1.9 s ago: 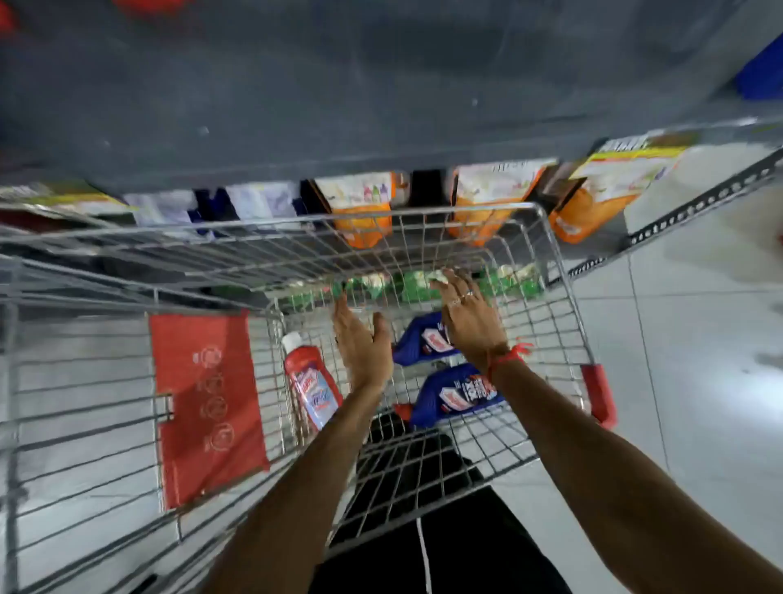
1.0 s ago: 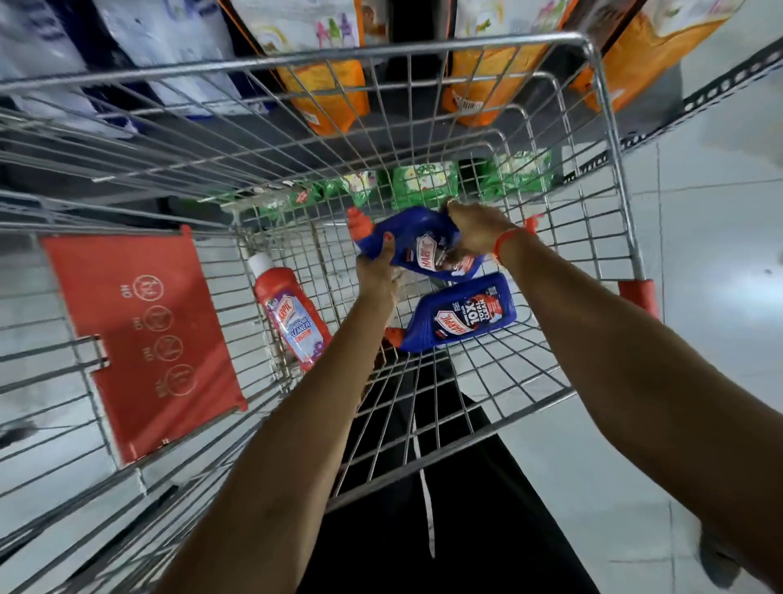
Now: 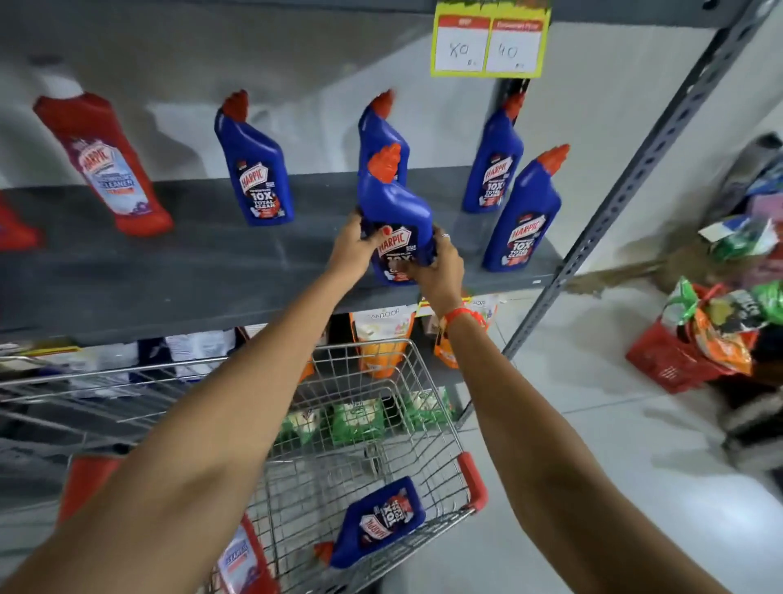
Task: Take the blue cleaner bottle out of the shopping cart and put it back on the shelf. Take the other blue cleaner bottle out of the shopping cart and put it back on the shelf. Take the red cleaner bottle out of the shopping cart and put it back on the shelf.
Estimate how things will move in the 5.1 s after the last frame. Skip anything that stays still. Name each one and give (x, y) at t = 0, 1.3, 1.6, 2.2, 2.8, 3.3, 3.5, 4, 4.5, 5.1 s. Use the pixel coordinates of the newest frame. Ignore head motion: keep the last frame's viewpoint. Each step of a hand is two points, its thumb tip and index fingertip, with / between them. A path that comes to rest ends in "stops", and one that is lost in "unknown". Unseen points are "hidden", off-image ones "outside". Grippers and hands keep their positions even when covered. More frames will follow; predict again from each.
blue cleaner bottle: (376, 523) (376, 516) (373, 521) (339, 467) (268, 297) (263, 221) (261, 217) (262, 225) stops
red cleaner bottle: (242, 560) (242, 560) (242, 560) (242, 560) (242, 560) (242, 560) (242, 560) (242, 560) (241, 545) (243, 500)
left hand: (389, 231)/(378, 213) (327, 514)/(329, 542) (334, 512)/(334, 539) (310, 456)/(299, 448) (256, 287)/(243, 286) (256, 211)/(241, 207) (252, 219)/(240, 213) unknown
right hand: (391, 264)/(417, 234) (387, 494)/(386, 478) (394, 526)/(382, 490) (355, 485)/(358, 453) (283, 348)/(298, 310) (277, 264)/(291, 238) (277, 263)/(297, 231) (262, 467)/(268, 448) (256, 584)/(264, 557) (256, 548)/(266, 512)

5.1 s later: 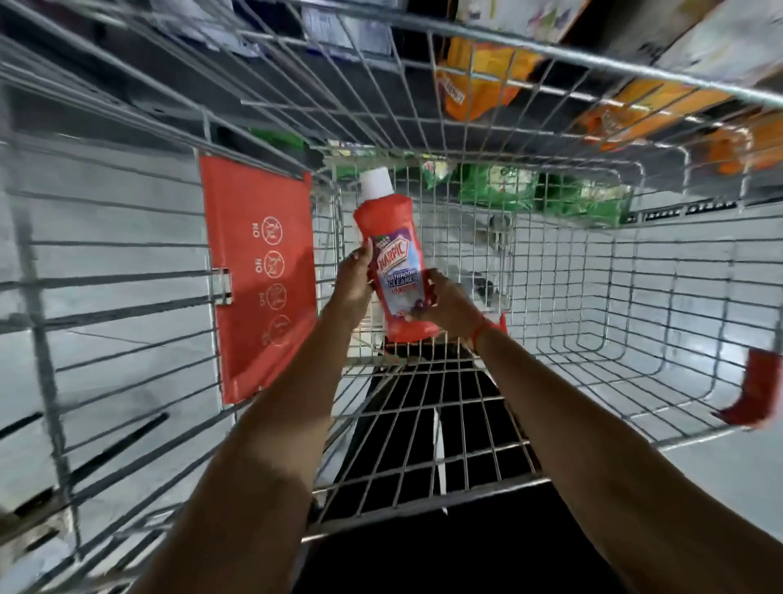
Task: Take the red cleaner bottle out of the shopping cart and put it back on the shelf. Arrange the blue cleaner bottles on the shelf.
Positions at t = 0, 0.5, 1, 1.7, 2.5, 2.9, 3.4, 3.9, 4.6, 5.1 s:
red cleaner bottle: (396, 262) outside hidden hidden hidden hidden hidden hidden hidden hidden
left hand: (372, 241)/(393, 253) outside unknown
right hand: (408, 319)/(417, 281) (407, 171)/(447, 74) unknown

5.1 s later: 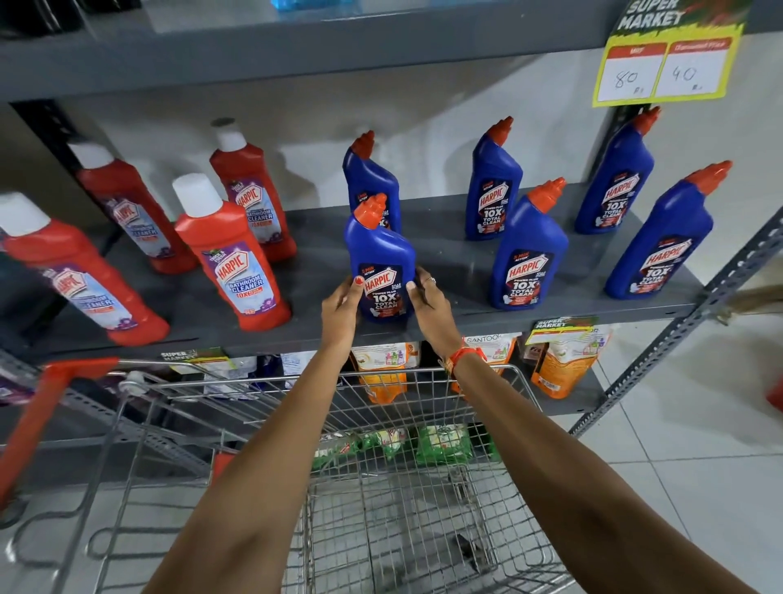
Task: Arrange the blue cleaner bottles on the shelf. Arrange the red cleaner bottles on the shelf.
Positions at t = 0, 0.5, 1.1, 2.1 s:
red cleaner bottle: (234, 261) (234, 261) (234, 261) (217, 260)
left hand: (359, 281)/(357, 274) (362, 282)/(364, 279) (212, 294)/(219, 299) (208, 282)/(226, 280)
right hand: (411, 284)/(409, 268) (416, 290)/(418, 270) (287, 305)/(293, 282) (241, 294)/(255, 272)

